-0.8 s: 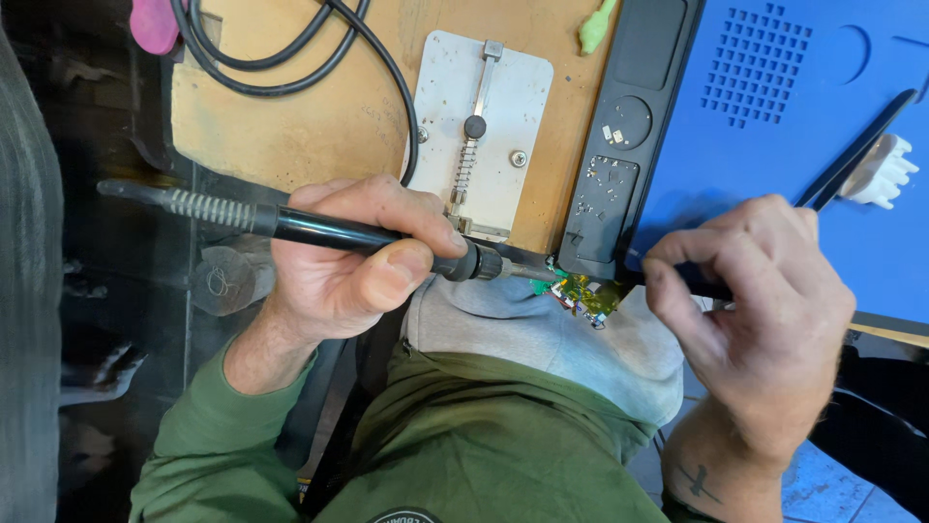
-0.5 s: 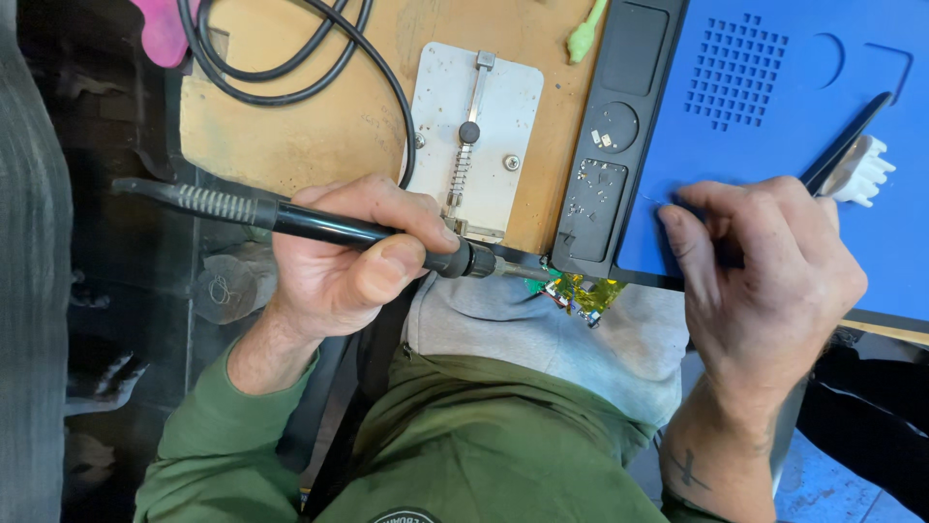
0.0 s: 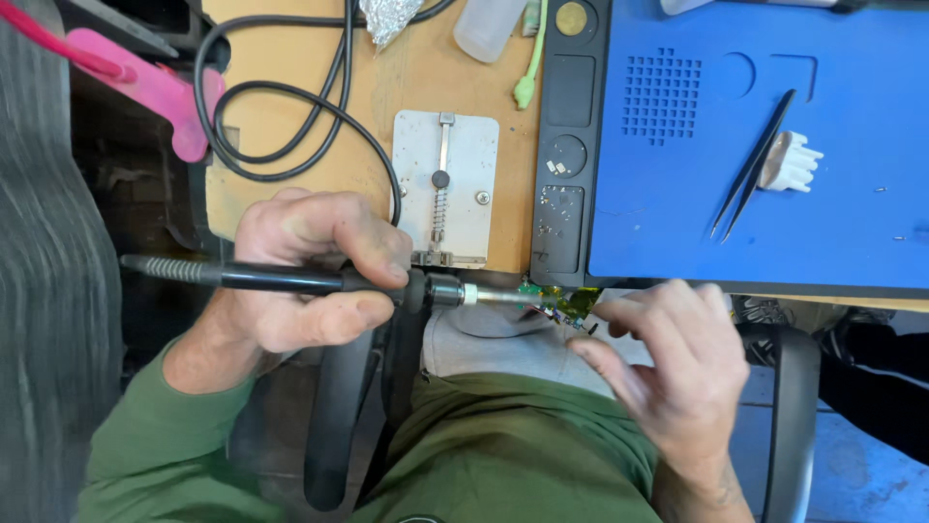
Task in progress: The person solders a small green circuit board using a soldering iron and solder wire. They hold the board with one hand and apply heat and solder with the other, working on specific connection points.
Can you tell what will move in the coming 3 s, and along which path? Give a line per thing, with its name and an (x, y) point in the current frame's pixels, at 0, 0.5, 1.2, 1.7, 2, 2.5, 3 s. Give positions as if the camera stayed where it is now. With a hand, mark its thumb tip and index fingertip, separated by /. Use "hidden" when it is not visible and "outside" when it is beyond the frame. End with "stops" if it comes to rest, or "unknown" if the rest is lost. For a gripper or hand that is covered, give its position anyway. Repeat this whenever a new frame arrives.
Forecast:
black soldering iron: (341, 282) (384, 269) (416, 394) (514, 340) (512, 308) (472, 405) (466, 403)
left hand: (386, 305)/(383, 283) (395, 294)/(441, 281) (414, 427)/(413, 410) (536, 350)/(555, 354) (528, 322)/(546, 305) (478, 440)/(474, 415) (465, 424)/(470, 416)
right hand: (570, 345)/(606, 317) (553, 301)/(573, 310) (572, 303)/(586, 322) (559, 333)/(579, 335) (554, 321)/(573, 335) (558, 295)/(566, 325) (559, 290)/(571, 325)

